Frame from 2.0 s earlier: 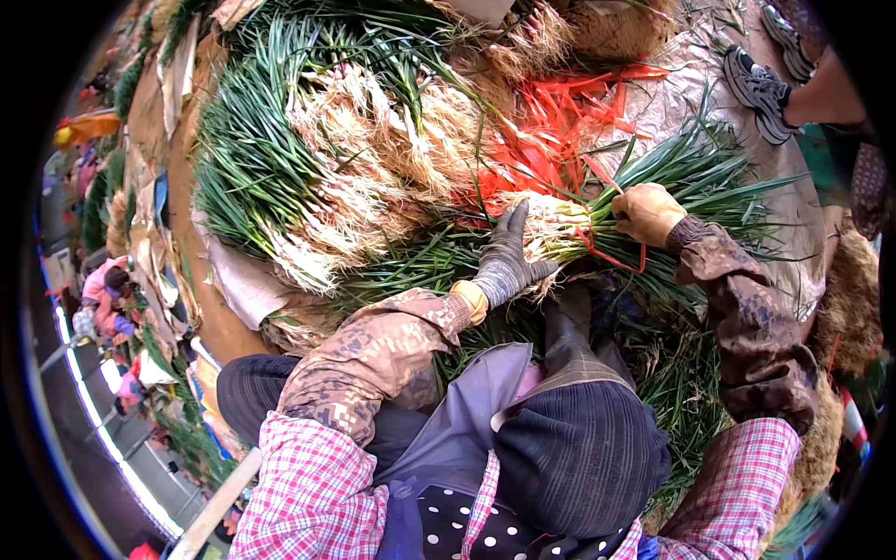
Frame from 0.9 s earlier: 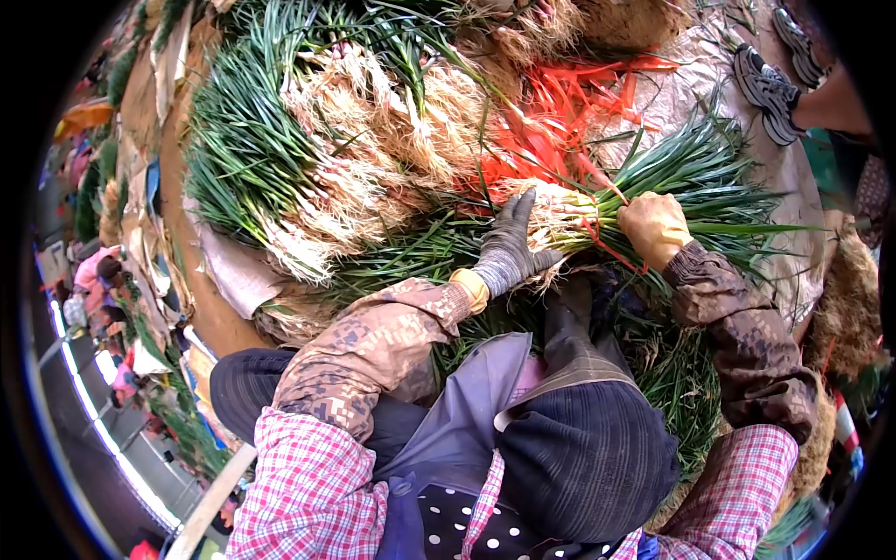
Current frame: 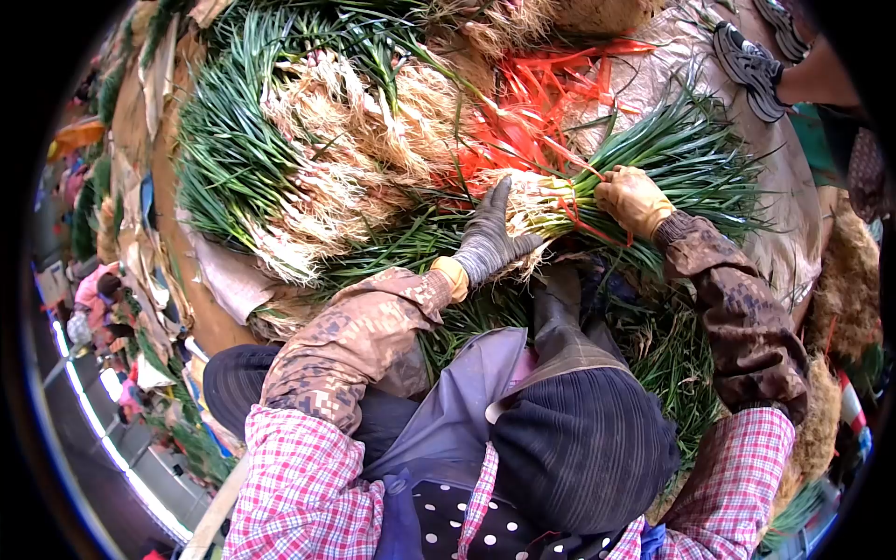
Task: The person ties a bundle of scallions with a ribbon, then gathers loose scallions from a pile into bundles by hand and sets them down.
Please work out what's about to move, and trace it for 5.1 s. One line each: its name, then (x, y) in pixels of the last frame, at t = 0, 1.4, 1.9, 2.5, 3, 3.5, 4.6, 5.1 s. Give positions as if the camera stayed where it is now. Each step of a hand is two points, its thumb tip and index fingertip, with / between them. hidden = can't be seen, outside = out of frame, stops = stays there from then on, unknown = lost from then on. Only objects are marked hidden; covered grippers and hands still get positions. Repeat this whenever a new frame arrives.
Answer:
large scallion bundle: (595, 196) (590, 193) (588, 193) (578, 194) (594, 186) (594, 186) (618, 191) (678, 224)
red ribbon: (574, 218) (571, 212) (568, 211) (562, 200) (585, 222) (578, 235) hidden hidden
left hand: (538, 245)/(504, 177) (538, 196)/(539, 185) (543, 196)/(543, 181) (503, 196)/(503, 185) (584, 216)/(589, 232) (576, 200)/(581, 206) (568, 256)/(570, 266) (571, 271)/(571, 271)
right hand: (603, 204)/(610, 202) (596, 198)/(601, 197) (594, 195)/(597, 193) (597, 172)/(584, 151) (630, 266)/(629, 247) (614, 292)/(601, 272) (578, 188)/(561, 165) (630, 197)/(627, 184)

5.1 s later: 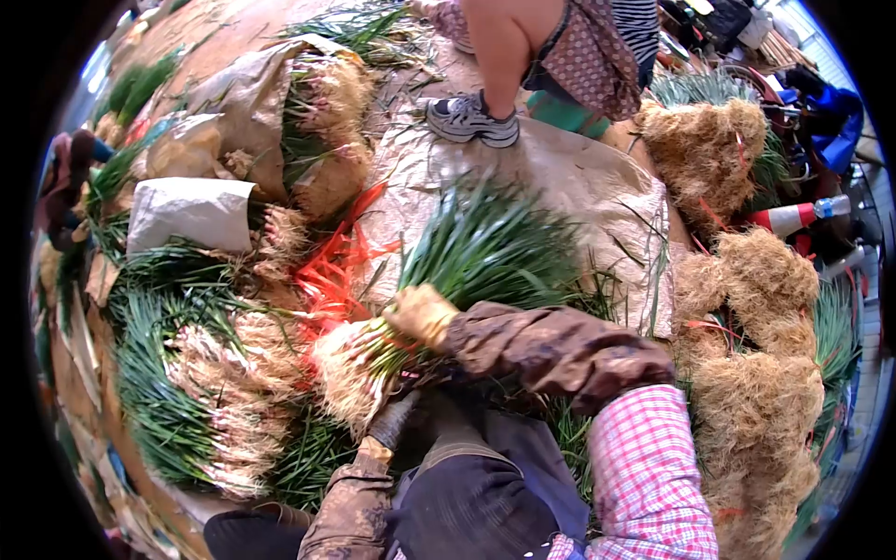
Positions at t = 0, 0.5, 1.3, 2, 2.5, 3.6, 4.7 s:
large scallion bundle: (417, 319) (544, 200) (560, 201) (525, 491) stops
left hand: (417, 393)/(423, 392) (402, 386)/(409, 388) (376, 404)/(384, 412) unknown
right hand: (401, 320)/(396, 312) (582, 220)/(553, 166) (545, 204)/(548, 192) (442, 498)/(434, 478) (437, 475)/(432, 457) (165, 365)/(168, 352) (276, 445)/(279, 447)

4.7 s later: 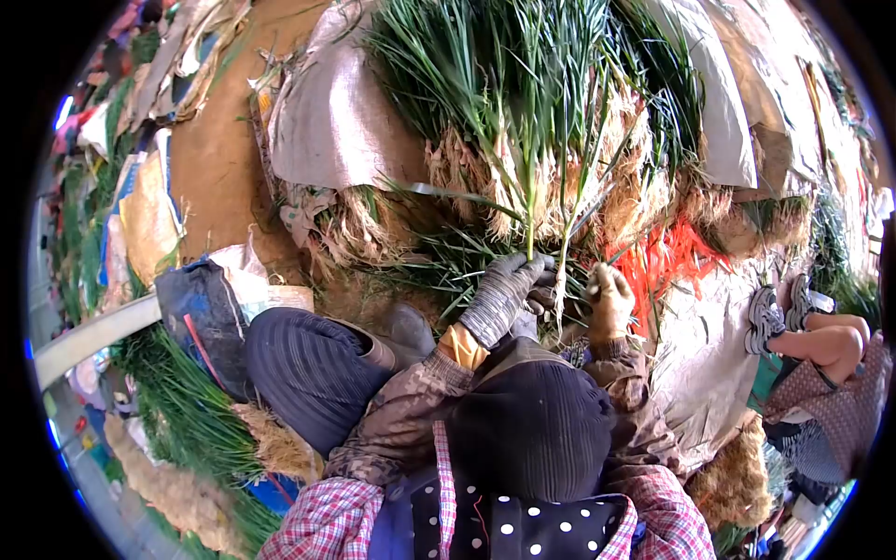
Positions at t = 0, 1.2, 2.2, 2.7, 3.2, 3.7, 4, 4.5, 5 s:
small bunch of scallions: (531, 224) (520, 230) (507, 246) (401, 237) (410, 245) (431, 231) (433, 233) (423, 221) (438, 220)
left hand: (543, 262)/(554, 264) (522, 272)/(527, 283) (500, 287)/(506, 298) (458, 264)/(458, 260) (458, 271)/(456, 255) (468, 279)/(466, 274) (471, 272)/(468, 273) (459, 255)/(457, 257) (487, 262)/(470, 259)
right hand: (600, 267)/(598, 271) (519, 243)/(517, 245) (532, 295)/(540, 294) (483, 233)/(488, 209) (470, 221)/(454, 225) (493, 240)/(482, 244) (464, 231)/(456, 230) (517, 145)/(525, 155) (487, 224)/(495, 220)

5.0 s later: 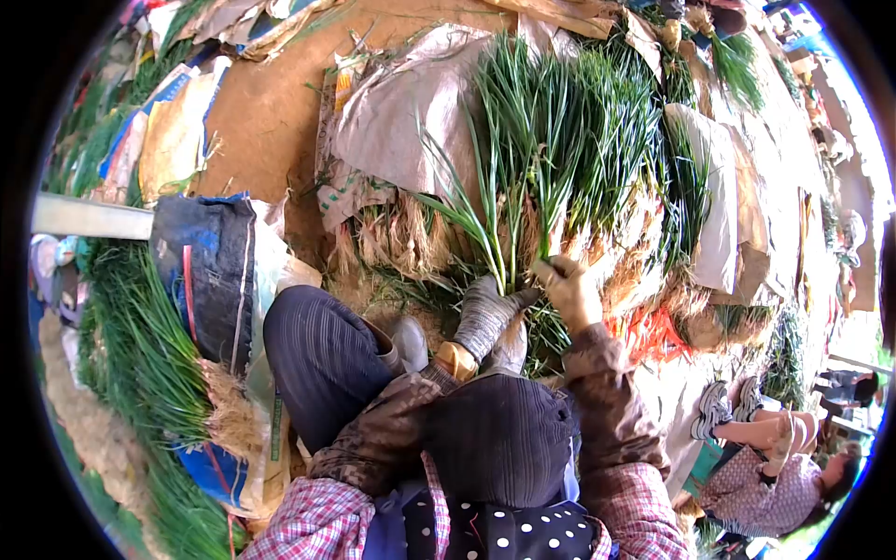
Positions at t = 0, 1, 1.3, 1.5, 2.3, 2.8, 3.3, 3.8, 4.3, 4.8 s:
small bunch of scallions: (497, 249) (491, 252) (491, 252) (488, 252) (484, 255) (493, 253) (464, 242) (489, 253) (482, 241) (482, 252)
left hand: (529, 295)/(511, 291) (517, 281)/(518, 276) (524, 286)/(522, 281) (521, 288)/(515, 282) (506, 293)/(503, 283) (498, 301)/(498, 296) (503, 283)/(502, 279) (510, 292)/(504, 294) (507, 280)/(503, 286) (507, 295)/(491, 290)
right hand: (535, 266)/(538, 265) (543, 264)/(551, 267) (542, 246)/(552, 245) (517, 309)/(533, 310) (528, 259)/(519, 258) (509, 271)/(514, 273) (525, 376)/(537, 377) (539, 240)/(543, 242) (519, 339)/(523, 342) (546, 256)/(558, 262)

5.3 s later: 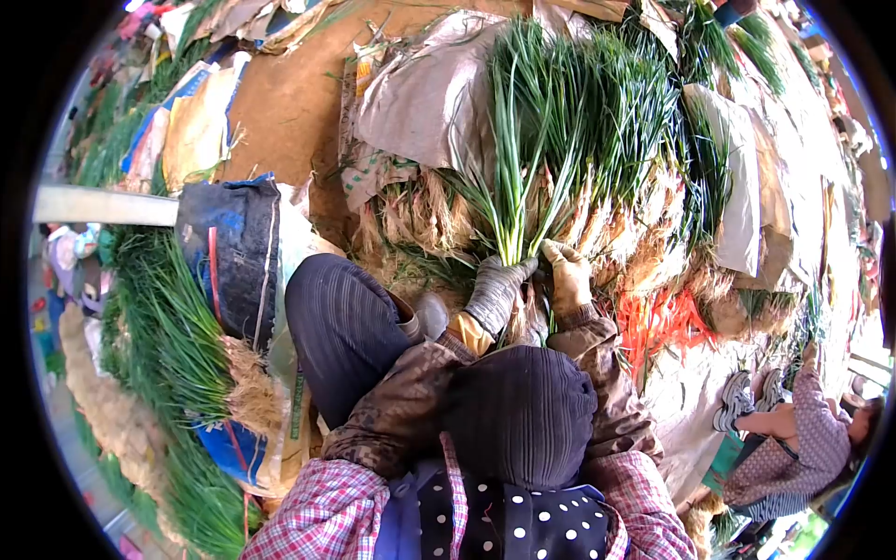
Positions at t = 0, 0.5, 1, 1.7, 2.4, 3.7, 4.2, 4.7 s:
left hand: (534, 261)/(533, 265) (539, 265)/(547, 269) (530, 258)/(529, 255) (548, 267)/(548, 235) (536, 262)/(529, 273) (543, 278)/(537, 274) (518, 262)/(513, 263) (526, 261)/(523, 255)
right hand: (548, 241)/(542, 242) (549, 233)/(538, 227) (542, 248)/(535, 244) (544, 329)/(547, 319) (538, 285)/(548, 263) (552, 255)/(539, 251) (525, 318)/(533, 318) (538, 250)/(545, 252)

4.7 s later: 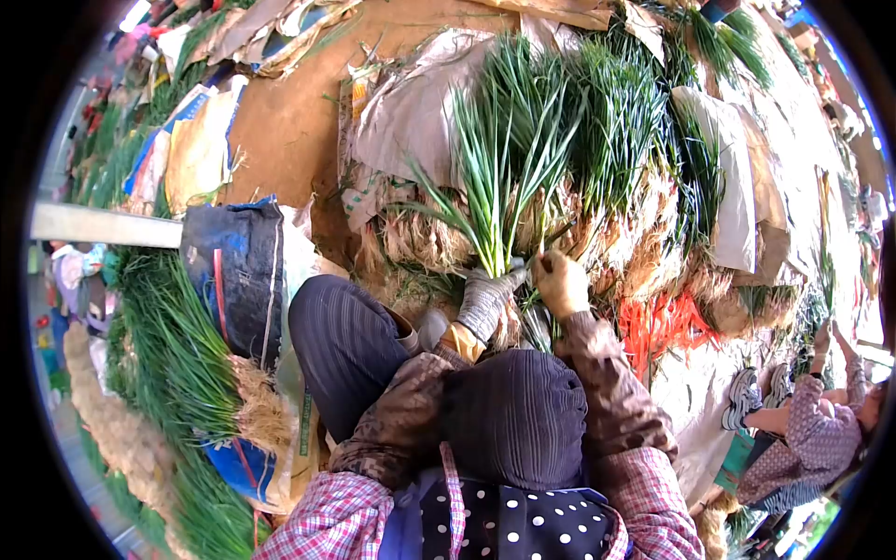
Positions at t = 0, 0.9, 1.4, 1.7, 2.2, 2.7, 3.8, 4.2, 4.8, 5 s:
small bunch of scallions: (491, 235) (516, 248) (494, 243) (496, 242) (483, 234) (476, 225) (475, 227) (478, 230) (492, 229) (491, 231)
left hand: (523, 273)/(521, 267) (532, 287)/(522, 287) (529, 284)/(523, 277) (531, 280)/(523, 277) (516, 270)/(510, 268) (513, 259)/(509, 261) (511, 253)/(510, 265) (514, 260)/(510, 273) (520, 270)/(513, 263) (522, 271)/(519, 279)
right hand: (535, 262)/(543, 263) (537, 265)/(532, 267) (572, 245)/(574, 240) (525, 303)/(533, 299) (520, 251)/(515, 254) (540, 208)/(556, 208) (521, 277)/(523, 274) (540, 187)/(546, 193) (544, 276)/(554, 278) (561, 211)/(572, 211)

